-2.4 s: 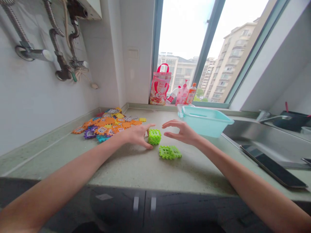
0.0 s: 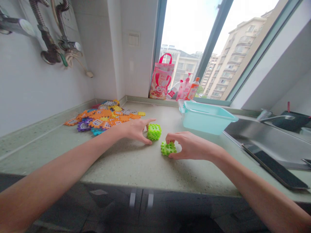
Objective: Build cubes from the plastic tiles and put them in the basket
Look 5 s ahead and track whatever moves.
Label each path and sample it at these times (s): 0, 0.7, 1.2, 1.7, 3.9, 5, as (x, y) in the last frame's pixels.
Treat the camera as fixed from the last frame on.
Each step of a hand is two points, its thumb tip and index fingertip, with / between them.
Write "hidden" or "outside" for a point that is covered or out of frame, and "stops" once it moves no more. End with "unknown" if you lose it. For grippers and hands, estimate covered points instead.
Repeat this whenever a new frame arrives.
green tile cube: (154, 132) (160, 136) (161, 135) (161, 135) hidden hidden
flat green tile: (168, 148) (165, 125) (165, 126) (163, 131) (158, 137) (183, 107)
left hand: (150, 144)/(156, 120) (158, 146)/(161, 130) (162, 145)/(160, 135) (158, 148)/(156, 137) (144, 129)/(143, 125) (142, 116)/(143, 118)
right hand: (171, 156)/(168, 146) (167, 131)/(165, 123) (166, 132)/(164, 124) (166, 141)/(158, 120) unknown

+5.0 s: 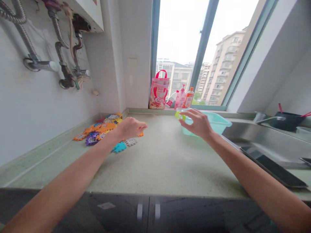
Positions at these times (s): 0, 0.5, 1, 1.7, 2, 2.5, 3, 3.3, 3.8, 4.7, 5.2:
flat green tile: (180, 116) (197, 134) stops
right hand: (181, 121)/(179, 117) (199, 113)/(199, 111) (179, 130)/(176, 128) (169, 144)/(166, 145) (169, 145)/(166, 146) (169, 145)/(166, 146) (169, 145)/(167, 148) (168, 146)/(167, 148) (168, 146)/(166, 147) (168, 144)/(164, 140) (168, 146)/(164, 141)

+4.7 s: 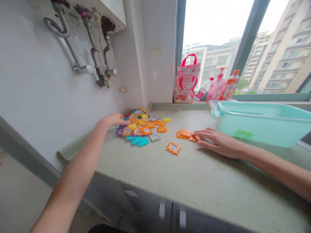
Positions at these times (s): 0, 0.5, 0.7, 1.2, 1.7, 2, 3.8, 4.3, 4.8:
left hand: (131, 124)/(123, 124) (136, 122)/(131, 119) (139, 124)/(135, 121) (138, 122)/(138, 118) (139, 119)/(134, 118) (137, 123)/(132, 121) (204, 157)/(199, 116) (125, 145)/(125, 132) (142, 133)/(145, 132)
right hand: (198, 144)/(191, 138) (198, 146)/(192, 139) (199, 146)/(192, 140) (198, 147)/(192, 139) (199, 147)/(192, 140) (199, 147)/(192, 140) (179, 162)/(182, 121) (177, 151)/(174, 128) (176, 137)/(168, 131)

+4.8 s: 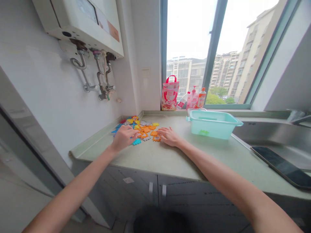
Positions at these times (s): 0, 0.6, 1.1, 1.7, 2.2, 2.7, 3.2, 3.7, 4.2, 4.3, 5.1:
hollow orange frame tile: hidden hidden hidden hidden (146, 136) (150, 142) stops
gray tile: hidden hidden hidden hidden hidden (158, 147) (158, 147) (158, 147) (158, 147) (158, 147) (144, 156)
left hand: (136, 135)/(138, 134) (142, 154)/(145, 148) (139, 144)/(137, 134) (137, 141)/(131, 131) (138, 131)/(139, 128) (150, 127)/(151, 128) (154, 131)/(155, 126) (153, 128)/(156, 126) (158, 133)/(160, 133) (158, 133)/(160, 133) (143, 158)/(141, 147)
right hand: (161, 137)/(156, 133) (151, 139)/(147, 134) (139, 138)/(137, 137) (136, 134)/(133, 133) (153, 139)/(152, 134) (173, 133)/(172, 130) (169, 139)/(167, 135) (174, 135)/(173, 136) (182, 133)/(177, 133) (184, 134)/(178, 133) (173, 137)/(170, 137)

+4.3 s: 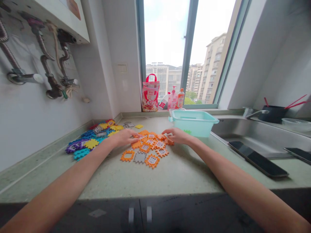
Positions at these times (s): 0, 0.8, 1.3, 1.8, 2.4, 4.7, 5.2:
gray tile: (139, 157) (120, 173) (106, 154) stops
left hand: (139, 139)/(142, 138) (119, 177)/(117, 160) (131, 151)/(129, 145) (133, 143)/(132, 141) (136, 149)/(139, 147) unknown
right hand: (169, 136)/(163, 136) (157, 143)/(153, 142) (161, 143)/(156, 143) (161, 142)/(157, 143) (161, 140)/(158, 141) (166, 127)/(167, 129) (166, 130)/(162, 127)

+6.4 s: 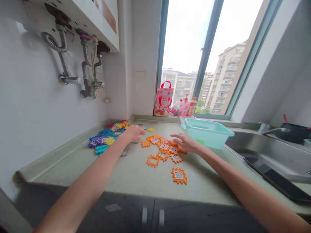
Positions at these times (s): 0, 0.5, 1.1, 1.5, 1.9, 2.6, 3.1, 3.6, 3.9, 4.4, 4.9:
solid orange tile: (146, 144) (145, 142) (152, 137) (152, 137) (150, 137) (151, 138) (155, 141) (155, 141) (152, 134) (155, 139) (155, 140)
solid orange tile: (182, 150) (183, 147) (182, 142) (175, 142) (175, 142) (175, 145) (164, 144) (164, 147) (166, 148) (170, 140) (169, 141)
left hand: (140, 135)/(144, 136) (144, 146)/(145, 141) (154, 142)/(153, 136) (154, 141)/(153, 135) (151, 140)/(150, 134) (152, 143)/(153, 137) (155, 145)/(155, 140) (158, 147)/(154, 139) (155, 140)/(153, 134) (156, 144)/(152, 140) (156, 145)/(152, 142)
right hand: (174, 139)/(169, 137) (183, 145)/(180, 144) (183, 145)/(181, 143) (174, 142)/(175, 143) (174, 145)/(175, 143) (176, 147)/(175, 143) (165, 148)/(164, 149) (166, 150)/(167, 150) (164, 150)/(167, 149) (171, 140)/(173, 138) (170, 144)/(171, 140)

